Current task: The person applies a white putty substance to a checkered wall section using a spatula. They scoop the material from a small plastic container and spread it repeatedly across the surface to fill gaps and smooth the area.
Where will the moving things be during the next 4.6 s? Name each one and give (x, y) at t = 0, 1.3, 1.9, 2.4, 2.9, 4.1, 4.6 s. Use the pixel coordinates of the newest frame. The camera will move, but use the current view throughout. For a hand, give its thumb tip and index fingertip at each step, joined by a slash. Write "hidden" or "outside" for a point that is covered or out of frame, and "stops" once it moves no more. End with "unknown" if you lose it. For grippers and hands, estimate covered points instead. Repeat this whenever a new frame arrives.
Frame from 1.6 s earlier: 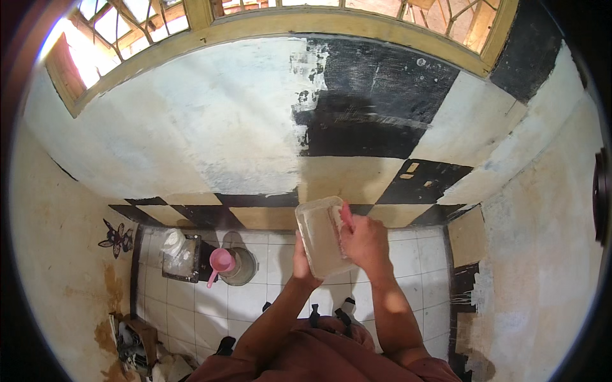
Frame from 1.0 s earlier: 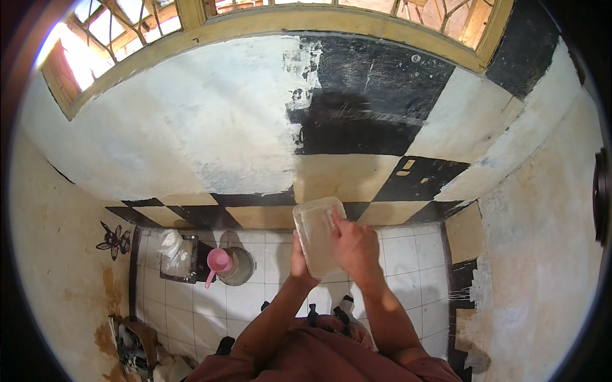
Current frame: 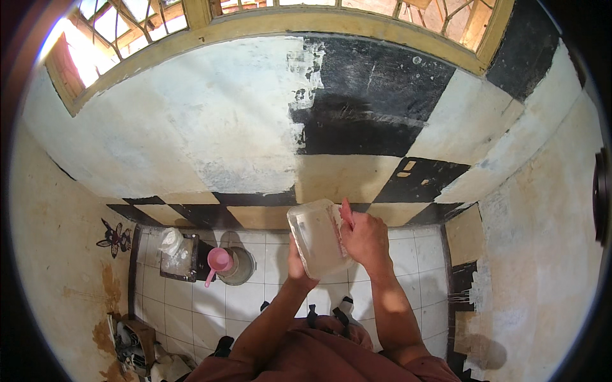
red plastic putty spatula: (344, 223) (334, 221) (311, 233) (329, 223) (332, 222) (317, 234) (350, 228)
left hand: (292, 234)/(318, 224) (292, 231)/(317, 222) (292, 229)/(318, 221) (290, 225)/(314, 217) (295, 228)/(322, 218) (292, 230)/(317, 221) (303, 227)/(327, 216)
right hand: (343, 222)/(347, 223) (335, 225)/(339, 227) (314, 234)/(319, 235) (328, 226)/(334, 230) (330, 224)/(331, 213) (324, 236)/(327, 232) (347, 231)/(348, 223)

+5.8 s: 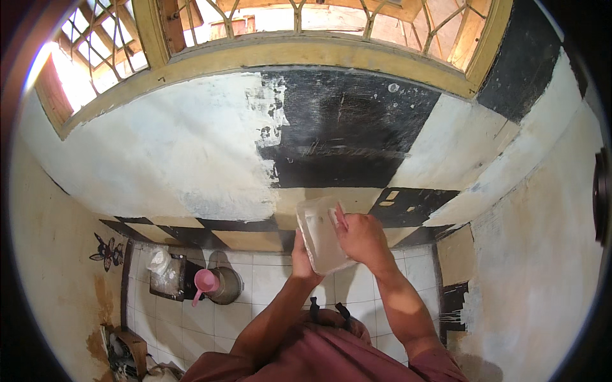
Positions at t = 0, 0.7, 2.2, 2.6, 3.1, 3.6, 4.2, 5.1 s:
clear plastic putty container: (325, 235) (312, 234) (305, 227) (303, 223) (307, 223) (305, 227) (302, 221) (298, 222)
red plastic putty spatula: (339, 223) (309, 224) (326, 220) (326, 211) (322, 213) (305, 216) (287, 212) (295, 218)
left hand: (298, 228)/(323, 219) (285, 226)/(310, 221) (279, 217)/(308, 208) (274, 215)/(301, 205) (280, 214)/(308, 206) (278, 219)/(304, 212) (277, 218)/(304, 211) (273, 216)/(300, 207)
right hand: (338, 222)/(344, 224) (308, 219)/(313, 220) (340, 213)/(334, 212) (341, 210)/(336, 206) (322, 210)/(325, 211) (308, 211)/(314, 213) (290, 218)/(297, 221) (298, 213)/(303, 216)

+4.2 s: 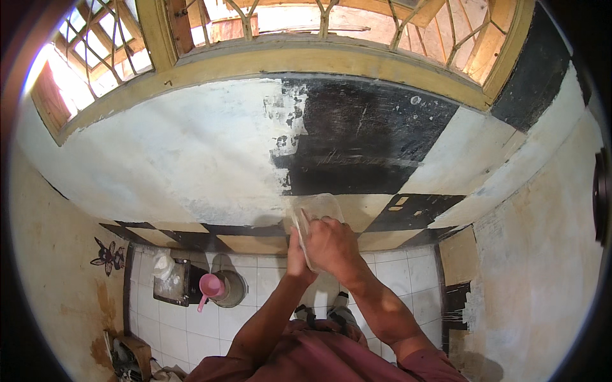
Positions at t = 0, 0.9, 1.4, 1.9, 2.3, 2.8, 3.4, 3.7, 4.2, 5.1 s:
clear plastic putty container: (318, 230) (314, 231) (313, 233) (312, 234) (313, 235) (312, 237) (312, 239) (304, 239) (311, 230) (289, 244)
red plastic putty spatula: (305, 223) (314, 229) (313, 230) (313, 232) (322, 223) (310, 228) (306, 233) (320, 234) (367, 205) (342, 161)
left hand: (292, 227)/(318, 220) (288, 225)/(315, 216) (286, 226)/(312, 218) (285, 230)/(310, 221) (286, 230)/(311, 223) (286, 231)/(311, 223) (286, 233)/(310, 226) (279, 234)/(303, 222) (282, 226)/(305, 215) (264, 239)/(287, 225)
right hand: (308, 230)/(315, 232) (317, 225)/(321, 226) (314, 227)/(319, 229) (315, 228)/(318, 229) (324, 227)/(330, 230) (310, 228)/(315, 229) (312, 234)/(315, 235) (321, 244)/(325, 243) (383, 209)/(381, 202) (342, 178)/(348, 160)

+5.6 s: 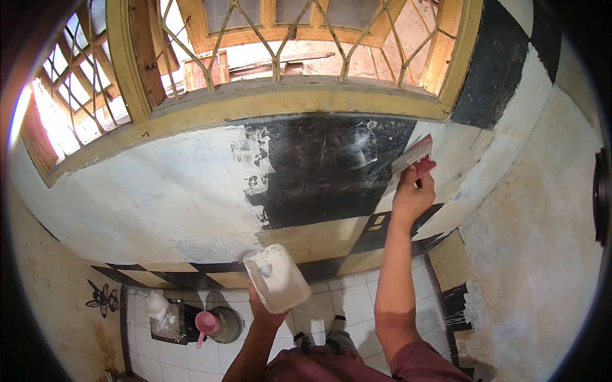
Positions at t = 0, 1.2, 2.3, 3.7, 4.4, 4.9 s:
clear plastic putty container: (277, 278) (270, 278) (291, 271) (299, 258) (286, 266) (276, 275)
red plastic putty spatula: (415, 159) (298, 154) (301, 269) (331, 239) (340, 164) (399, 178)
left hand: (254, 275)/(273, 262) (246, 274)/(265, 260) (267, 268)/(290, 256) (272, 254)/(295, 242) (259, 263)/(281, 249) (254, 273)/(271, 259)
right hand: (411, 170)/(420, 161) (301, 179)/(306, 159) (305, 265)/(306, 263) (346, 234)/(342, 228) (331, 178)/(336, 166) (399, 182)/(402, 175)

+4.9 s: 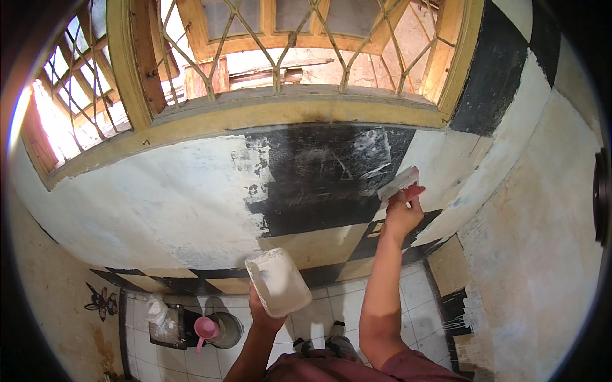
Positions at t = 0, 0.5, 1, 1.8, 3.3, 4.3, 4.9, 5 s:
clear plastic putty container: (278, 282) (276, 284) (277, 289) (275, 290) (272, 294) stops
red plastic putty spatula: (402, 186) (306, 170) (350, 198) (389, 164) (299, 213) (349, 217) (313, 155) (315, 151)
left hand: (256, 279)/(274, 266) (256, 279)/(274, 266) (253, 285)/(274, 272) (248, 287)/(269, 275) (248, 292)/(267, 279) (249, 290)/(269, 276) (246, 290)/(263, 277) (246, 290)/(264, 277)
right hand: (402, 190)/(405, 183) (305, 176)/(316, 168) (357, 189)/(359, 188) (401, 163)/(396, 163) (299, 217)/(299, 214) (352, 214)/(351, 212) (323, 146)/(322, 151) (326, 140)/(326, 144)

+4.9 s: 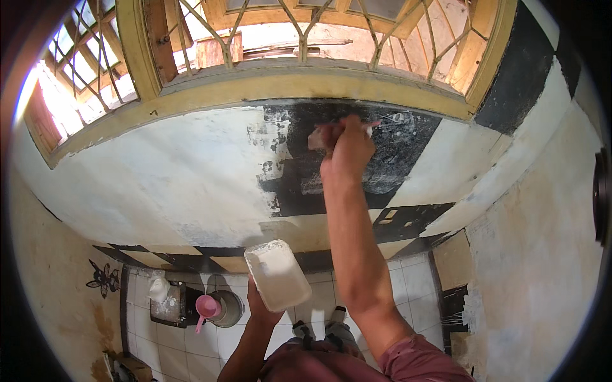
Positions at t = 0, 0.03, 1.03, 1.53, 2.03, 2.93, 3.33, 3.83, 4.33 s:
clear plastic putty container: (277, 275) (278, 275) (282, 280) (285, 280) (299, 276) (335, 269) (338, 268) (336, 261) (331, 262)
red plastic putty spatula: (335, 134) (337, 129) (363, 154) (393, 134) (393, 163) (421, 155) (361, 240) (336, 258) (336, 253)
left hand: (252, 272)/(271, 259) (253, 272)/(272, 259) (257, 275)/(276, 262) (261, 273)/(280, 260) (273, 271)/(293, 257) (311, 271)/(328, 251) (315, 267)/(333, 248) (313, 260)/(330, 242) (306, 263)/(325, 244)
right hand: (345, 124)/(345, 129) (351, 118)/(350, 123) (378, 154)/(373, 153) (404, 127)/(396, 130) (408, 153)/(398, 158) (435, 153)/(426, 152) (373, 228)/(368, 224) (340, 248)/(340, 241) (341, 241)/(337, 234)

